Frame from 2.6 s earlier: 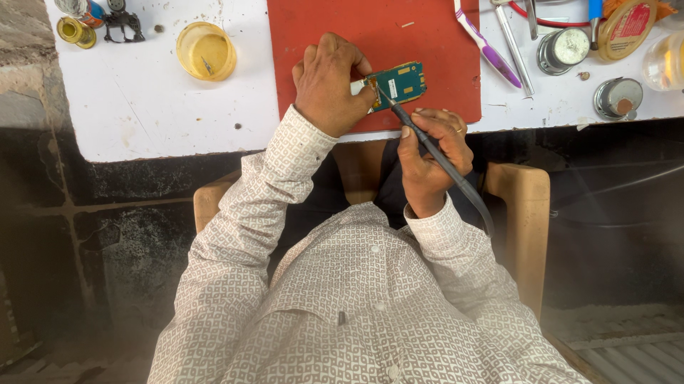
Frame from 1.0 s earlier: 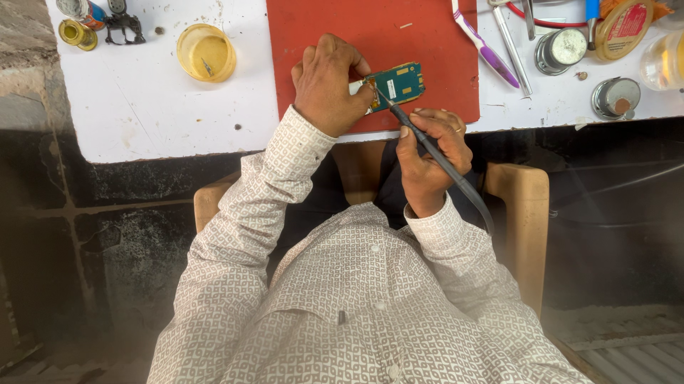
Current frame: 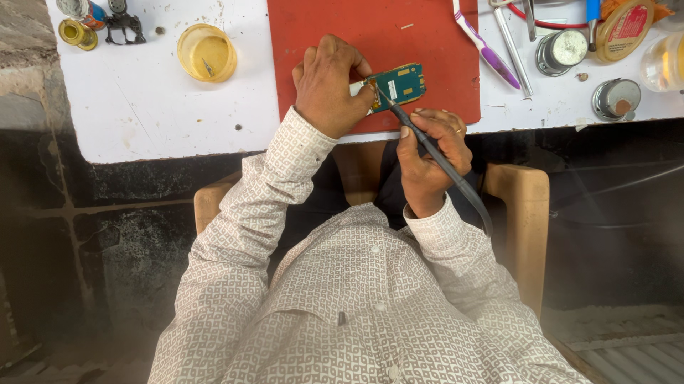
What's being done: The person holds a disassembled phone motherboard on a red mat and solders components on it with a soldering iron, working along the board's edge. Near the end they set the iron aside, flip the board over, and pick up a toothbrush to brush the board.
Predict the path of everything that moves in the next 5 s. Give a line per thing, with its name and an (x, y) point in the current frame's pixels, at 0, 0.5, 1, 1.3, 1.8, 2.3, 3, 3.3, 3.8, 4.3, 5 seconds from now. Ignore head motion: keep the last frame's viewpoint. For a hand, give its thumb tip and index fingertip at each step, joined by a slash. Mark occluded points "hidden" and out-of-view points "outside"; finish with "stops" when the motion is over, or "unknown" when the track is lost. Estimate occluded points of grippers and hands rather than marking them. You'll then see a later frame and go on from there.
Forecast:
dark gray soldering iron: (430, 148) (429, 148) (429, 148) (426, 148) (427, 147) (427, 146) (452, 133) (446, 131) stops
right hand: (404, 125)/(414, 118) (404, 125)/(414, 118) (404, 124)/(413, 119) (402, 126)/(410, 119) (401, 124)/(410, 117) (401, 122)/(411, 116) (429, 114)/(433, 105) (417, 112)/(423, 104) stops

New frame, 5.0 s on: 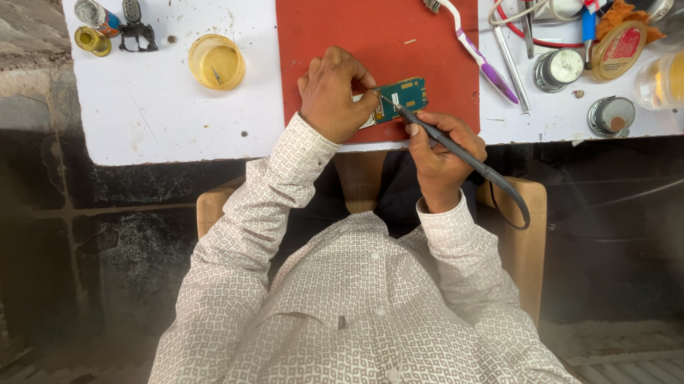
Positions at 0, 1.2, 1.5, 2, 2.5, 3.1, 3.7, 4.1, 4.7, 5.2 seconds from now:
green phone circuit board: (398, 99) (423, 77) (423, 76) (422, 80) (403, 99) stops
dark gray soldering iron: (446, 142) (477, 145) (516, 118) (501, 127) (452, 143) (444, 144) stops
left hand: (371, 98)/(366, 93) (407, 74)/(402, 67) (405, 73)/(403, 67) (405, 70)/(406, 59) (385, 90)/(383, 83) (378, 93)/(380, 88) (381, 94)/(380, 89) (376, 94)/(380, 89) (377, 93)/(380, 90) (381, 96)/(380, 90)
right hand: (417, 122)/(423, 114) (468, 123)/(467, 115) (498, 114)/(496, 105) (475, 111)/(482, 101) (429, 124)/(438, 118) (418, 122)/(426, 119) stops

